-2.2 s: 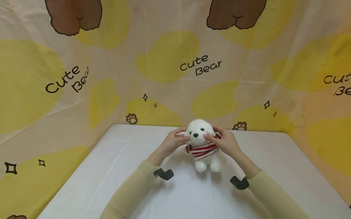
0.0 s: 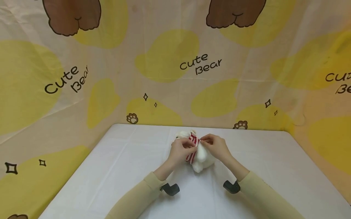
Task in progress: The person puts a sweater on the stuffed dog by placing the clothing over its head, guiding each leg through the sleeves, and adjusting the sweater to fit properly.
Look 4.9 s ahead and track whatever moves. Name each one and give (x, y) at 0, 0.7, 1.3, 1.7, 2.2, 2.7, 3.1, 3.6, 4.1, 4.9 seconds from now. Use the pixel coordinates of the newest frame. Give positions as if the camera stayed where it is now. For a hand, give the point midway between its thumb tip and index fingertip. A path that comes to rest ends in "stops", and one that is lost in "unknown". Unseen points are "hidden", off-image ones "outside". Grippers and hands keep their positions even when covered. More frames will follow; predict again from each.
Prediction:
red and white striped sweater: (193, 147) (193, 150) (195, 151) (195, 152) (198, 145) (199, 145) (200, 150) (197, 152) (196, 154) (199, 147)
left hand: (194, 147) (190, 146) (187, 145) (183, 145) (194, 154) (197, 159) (199, 169) (190, 146) (184, 151) (197, 158)
right hand: (199, 141) (200, 142) (205, 150) (205, 155) (205, 149) (205, 148) (206, 148) (205, 147) (205, 152) (202, 143)

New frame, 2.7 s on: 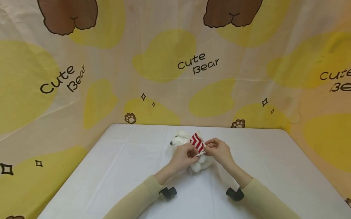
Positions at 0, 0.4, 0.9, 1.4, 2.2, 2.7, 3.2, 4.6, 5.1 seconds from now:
red and white striped sweater: (197, 144) (199, 149) (195, 151) (195, 153) (198, 146) (198, 146) (199, 149) stops
left hand: (196, 158) (198, 168) (188, 146) (183, 150) (196, 157) (196, 159) (194, 160) (197, 157) (195, 155)
right hand: (203, 147) (204, 147) (204, 146) (203, 151) (201, 142) (197, 139) (202, 144) stops

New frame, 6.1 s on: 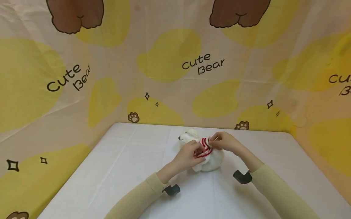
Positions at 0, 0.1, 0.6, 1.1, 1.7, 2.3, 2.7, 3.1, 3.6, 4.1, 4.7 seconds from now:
red and white striped sweater: (205, 147) (205, 147) (206, 145) (205, 145) (204, 151) (202, 154) (203, 154) (201, 156) (200, 156) (202, 155) (204, 153)
left hand: (202, 157) (203, 156) (202, 153) (204, 156) (201, 168) (196, 149) (196, 148) (195, 150) (195, 151) (193, 151) (199, 153)
right hand: (208, 144) (209, 147) (210, 157) (206, 155) (208, 152) (203, 142) (205, 145) (204, 150) (204, 152) (203, 149) (204, 146)

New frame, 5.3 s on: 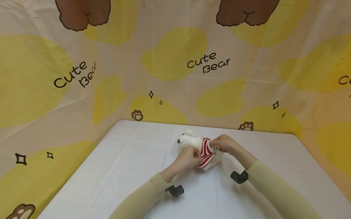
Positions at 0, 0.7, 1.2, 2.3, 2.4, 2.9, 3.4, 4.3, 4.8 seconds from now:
white stuffed dog: (201, 151) (202, 150) (203, 152) (207, 146) (208, 146) (208, 148) (205, 151) stops
red and white striped sweater: (206, 153) (202, 152) (200, 152) (204, 143) (205, 142) (212, 143) (207, 144) (202, 143) (205, 144)
left hand: (198, 161) (194, 156) (193, 142) (195, 145) (195, 144) (197, 138) (202, 143) (192, 139) (196, 145)
right hand: (208, 145) (210, 147) (209, 143) (211, 140) (212, 141) (214, 150) unknown

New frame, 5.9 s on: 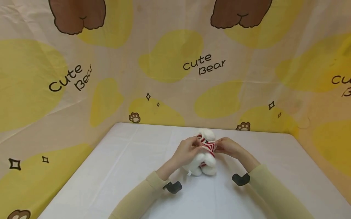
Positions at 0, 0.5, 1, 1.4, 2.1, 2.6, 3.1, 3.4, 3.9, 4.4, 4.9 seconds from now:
white stuffed dog: (201, 154) (199, 155) (193, 156) (195, 157) (197, 159) stops
red and white striped sweater: (207, 145) (202, 145) (196, 147) (197, 147) (198, 152) (199, 151) (200, 152) (197, 153) (195, 153) (198, 152) (198, 152)
left hand: (201, 148) (208, 160) (185, 141) (186, 149) (186, 149) (183, 145) (187, 142) (186, 150) (189, 145) (189, 145) (193, 149)
right hand: (210, 146) (210, 147) (204, 154) (204, 149) (208, 155) (212, 153) (214, 152) (206, 151) (202, 152) (210, 151) (204, 153)

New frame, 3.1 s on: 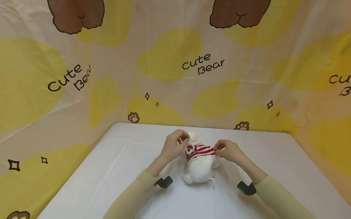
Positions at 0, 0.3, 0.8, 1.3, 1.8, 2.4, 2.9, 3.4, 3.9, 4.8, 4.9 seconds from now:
left hand: (186, 141) (186, 149) (188, 145) (189, 145) (193, 148) (197, 150) stops
right hand: (213, 152) (206, 150) (202, 151) (209, 151) (204, 152) (204, 150) (204, 152) (206, 150) (206, 156) (210, 159) (209, 157)

